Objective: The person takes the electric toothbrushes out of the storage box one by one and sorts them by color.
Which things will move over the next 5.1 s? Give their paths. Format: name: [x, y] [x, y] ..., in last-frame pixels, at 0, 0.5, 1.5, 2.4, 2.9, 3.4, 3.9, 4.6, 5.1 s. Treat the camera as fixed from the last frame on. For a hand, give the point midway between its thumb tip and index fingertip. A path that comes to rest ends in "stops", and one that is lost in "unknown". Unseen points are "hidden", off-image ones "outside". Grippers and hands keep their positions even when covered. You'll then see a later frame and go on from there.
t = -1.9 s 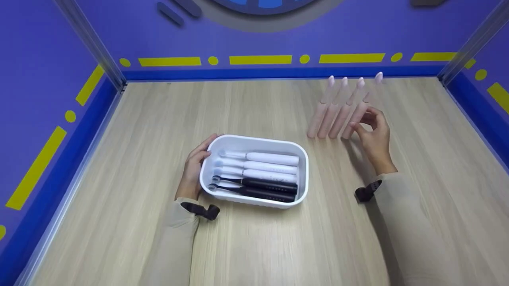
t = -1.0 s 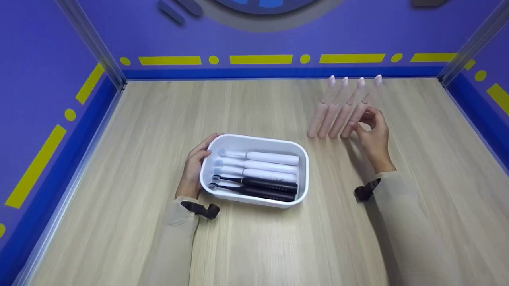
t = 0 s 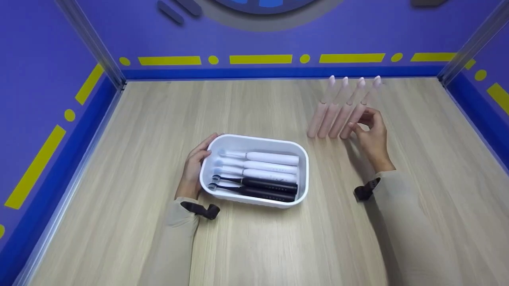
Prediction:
right hand: [357, 121] [357, 121] [356, 122] [362, 121] [369, 118] [369, 117] [352, 119] [317, 127] [295, 136]

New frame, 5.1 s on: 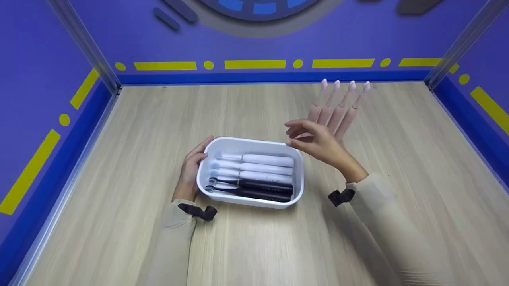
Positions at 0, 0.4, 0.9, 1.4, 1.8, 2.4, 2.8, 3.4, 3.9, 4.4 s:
right hand: [290, 138] [279, 142] [272, 152] [269, 158] [268, 159] [269, 164] [271, 163] stops

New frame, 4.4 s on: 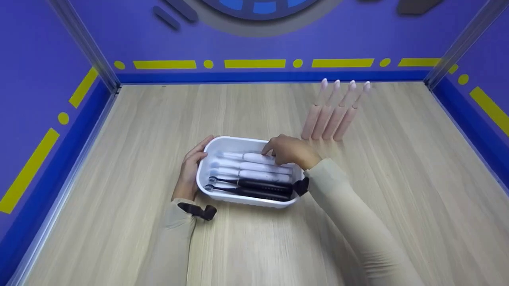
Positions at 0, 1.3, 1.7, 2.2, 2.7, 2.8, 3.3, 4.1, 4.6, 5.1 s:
white electric toothbrush: [256, 158] [256, 157] [257, 153] [258, 147] [262, 132] [265, 128] [277, 113] [300, 109] [310, 115] [312, 121]
right hand: [273, 162] [274, 163] [275, 161] [277, 156] [280, 144] [281, 140] [290, 130] [304, 127] [312, 131] [312, 135]

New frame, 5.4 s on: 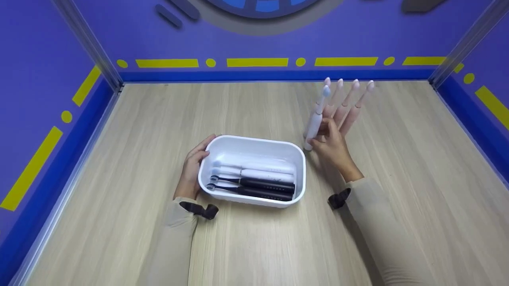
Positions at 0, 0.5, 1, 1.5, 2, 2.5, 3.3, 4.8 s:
right hand: [316, 135] [316, 137] [316, 138] [317, 139] [316, 139] [317, 138] [322, 136] [305, 140]

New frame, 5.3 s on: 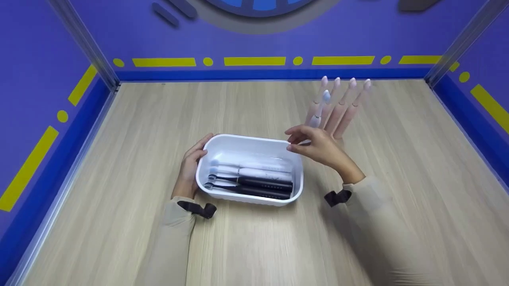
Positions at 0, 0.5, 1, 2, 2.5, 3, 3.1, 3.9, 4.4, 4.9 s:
right hand: [290, 144] [281, 149] [275, 153] [265, 157] [261, 159] [259, 165] [259, 166] [262, 170] stops

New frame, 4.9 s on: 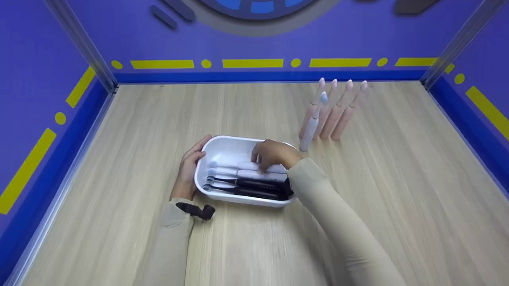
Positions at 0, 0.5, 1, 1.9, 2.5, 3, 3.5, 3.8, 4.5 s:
white electric toothbrush: [250, 166] [249, 165] [250, 166] [250, 165] [248, 163] [249, 161] [250, 157] [252, 154] [258, 147]
right hand: [260, 172] [260, 171] [260, 171] [259, 170] [258, 169] [260, 168] [261, 166] [263, 163] [269, 156]

